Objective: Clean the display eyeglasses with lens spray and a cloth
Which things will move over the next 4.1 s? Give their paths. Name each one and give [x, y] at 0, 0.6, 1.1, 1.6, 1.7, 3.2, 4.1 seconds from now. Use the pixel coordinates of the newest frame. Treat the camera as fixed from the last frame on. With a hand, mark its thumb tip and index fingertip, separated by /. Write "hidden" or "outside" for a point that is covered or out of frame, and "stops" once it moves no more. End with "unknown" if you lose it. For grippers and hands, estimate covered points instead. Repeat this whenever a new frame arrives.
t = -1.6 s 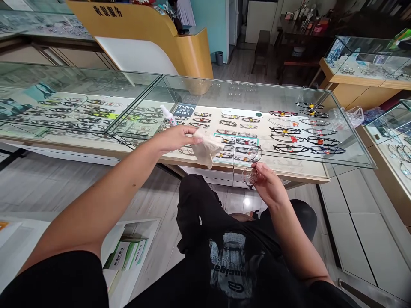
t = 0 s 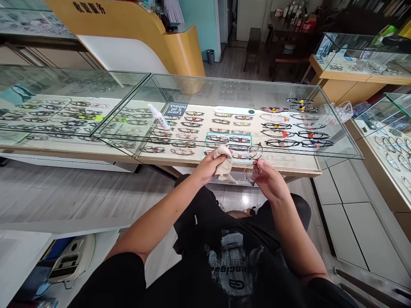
beige cleaning cloth: [224, 164] [228, 166] [237, 167] [237, 165] [239, 163] [244, 165] [243, 163]
round brown and clear eyeglasses: [253, 163] [246, 170] [247, 170] [242, 173] stops
left hand: [230, 156]/[230, 153] [235, 155]/[230, 157] [245, 159]/[228, 154] [242, 158]/[234, 168] [242, 157]/[238, 165] [244, 152]/[237, 165] [250, 163]/[240, 161]
right hand: [258, 162]/[256, 163] [250, 166]/[248, 172] [248, 170]/[247, 174] [244, 171]/[242, 175] [243, 171]/[241, 176] [243, 171]/[239, 173] [242, 171]/[239, 173]

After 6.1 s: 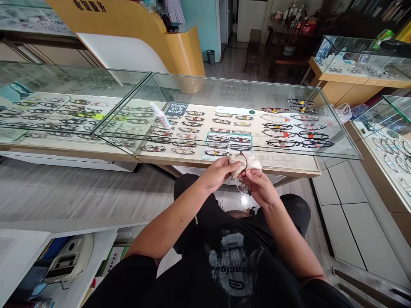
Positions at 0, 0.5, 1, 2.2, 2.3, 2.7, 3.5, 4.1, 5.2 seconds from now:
beige cleaning cloth: [244, 163] [243, 163] [243, 165] [244, 162] [245, 164] [245, 160] [234, 161] [242, 177] [247, 176]
round brown and clear eyeglasses: [243, 173] [243, 172] [239, 174] [240, 171] [239, 173] [245, 170] [251, 167] [252, 162] [252, 161]
left hand: [243, 163]/[241, 164] [242, 162]/[240, 161] [247, 163]/[240, 163] [249, 164]/[242, 162] [248, 157]/[242, 161] [247, 164]/[245, 160] [229, 151]/[231, 161] [243, 170]/[243, 182] [247, 166]/[250, 170]
right hand: [246, 171]/[242, 174] [246, 172]/[242, 174] [241, 174]/[237, 173] [244, 171]/[239, 173] [241, 173]/[236, 170] [248, 171]/[246, 172] [255, 168]/[252, 171] [255, 163]/[252, 166] [254, 162]/[251, 164]

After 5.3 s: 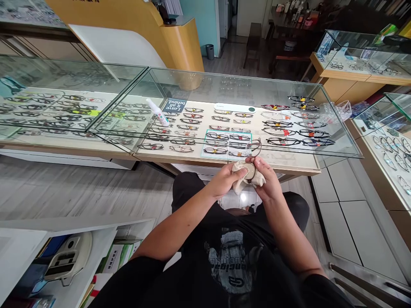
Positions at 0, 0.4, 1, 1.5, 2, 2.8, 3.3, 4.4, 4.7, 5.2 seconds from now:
beige cleaning cloth: [247, 175] [245, 177] [242, 176] [245, 171] [248, 169] [248, 176] [248, 176] [249, 179] [247, 181] [237, 170]
round brown and clear eyeglasses: [252, 160] [252, 160] [251, 158] [255, 156] [258, 154] [254, 159] [256, 159] [257, 162] [254, 165] [271, 159]
left hand: [249, 169]/[252, 168] [249, 164]/[250, 164] [247, 159]/[248, 167] [253, 168]/[253, 165] [254, 167]/[252, 165] [255, 177]/[253, 167] [252, 178]/[251, 166] [253, 172]/[253, 171] [253, 171]/[252, 169] [233, 155]/[231, 160]
right hand: [255, 160]/[252, 161] [251, 162]/[252, 167] [251, 159]/[251, 164] [254, 159]/[254, 162] [260, 157]/[259, 160] [257, 161]/[255, 164] [258, 162]/[256, 166] [259, 164]/[259, 168] [254, 169]/[254, 172] [276, 160]/[272, 164]

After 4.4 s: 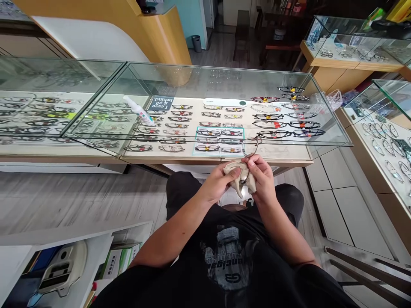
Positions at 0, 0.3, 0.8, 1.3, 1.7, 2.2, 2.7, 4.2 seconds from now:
beige cleaning cloth: [239, 176] [237, 179] [227, 167] [164, 110] [179, 125] [171, 125] stops
round brown and clear eyeglasses: [247, 157] [245, 161] [260, 154] [262, 156] [259, 160] [237, 173] [233, 152] hidden
left hand: [243, 168]/[244, 167] [242, 167]/[243, 166] [221, 153]/[221, 158] [173, 109]/[167, 104] [187, 130]/[182, 119] [230, 185]/[230, 158] [218, 166]/[207, 137] unknown
right hand: [249, 160]/[249, 164] [244, 165]/[245, 168] [265, 154]/[262, 158] [267, 157]/[263, 162] [262, 162]/[261, 166] [243, 174]/[244, 178] [265, 165]/[271, 138] unknown

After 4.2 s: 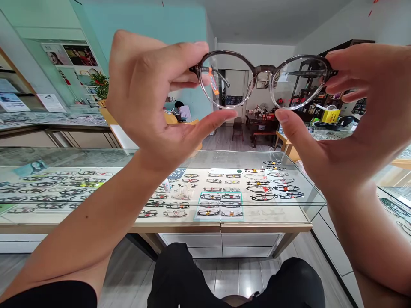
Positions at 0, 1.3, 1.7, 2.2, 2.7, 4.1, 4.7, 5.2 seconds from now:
round brown and clear eyeglasses: [265, 79] [238, 226] [236, 225] [238, 226] [238, 228] [250, 180] [251, 162] [252, 164]
left hand: [226, 137]/[192, 49] [230, 236]/[223, 219] [231, 238]/[221, 220] [232, 239]/[222, 223] [231, 241]/[222, 224] [237, 204]/[246, 210] [225, 196]/[224, 188] [225, 195]/[224, 188]
right hand: [280, 124]/[312, 61] [248, 235]/[253, 221] [246, 235]/[252, 221] [246, 236]/[255, 222] [248, 239]/[256, 223] [254, 186]/[254, 185] [255, 162]/[255, 162] [256, 164]/[256, 164]

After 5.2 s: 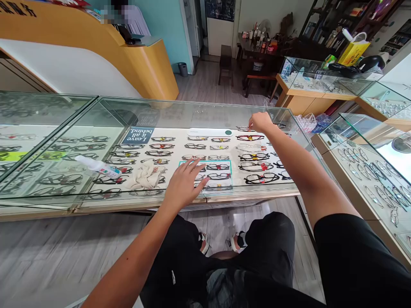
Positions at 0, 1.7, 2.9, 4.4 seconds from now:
white display counter drawer with wood trim: [254, 196] [257, 201] [266, 235] [266, 235]
left hand: [208, 178]/[206, 166] [232, 213]/[233, 201] [221, 217]/[219, 190] [207, 198]/[206, 175]

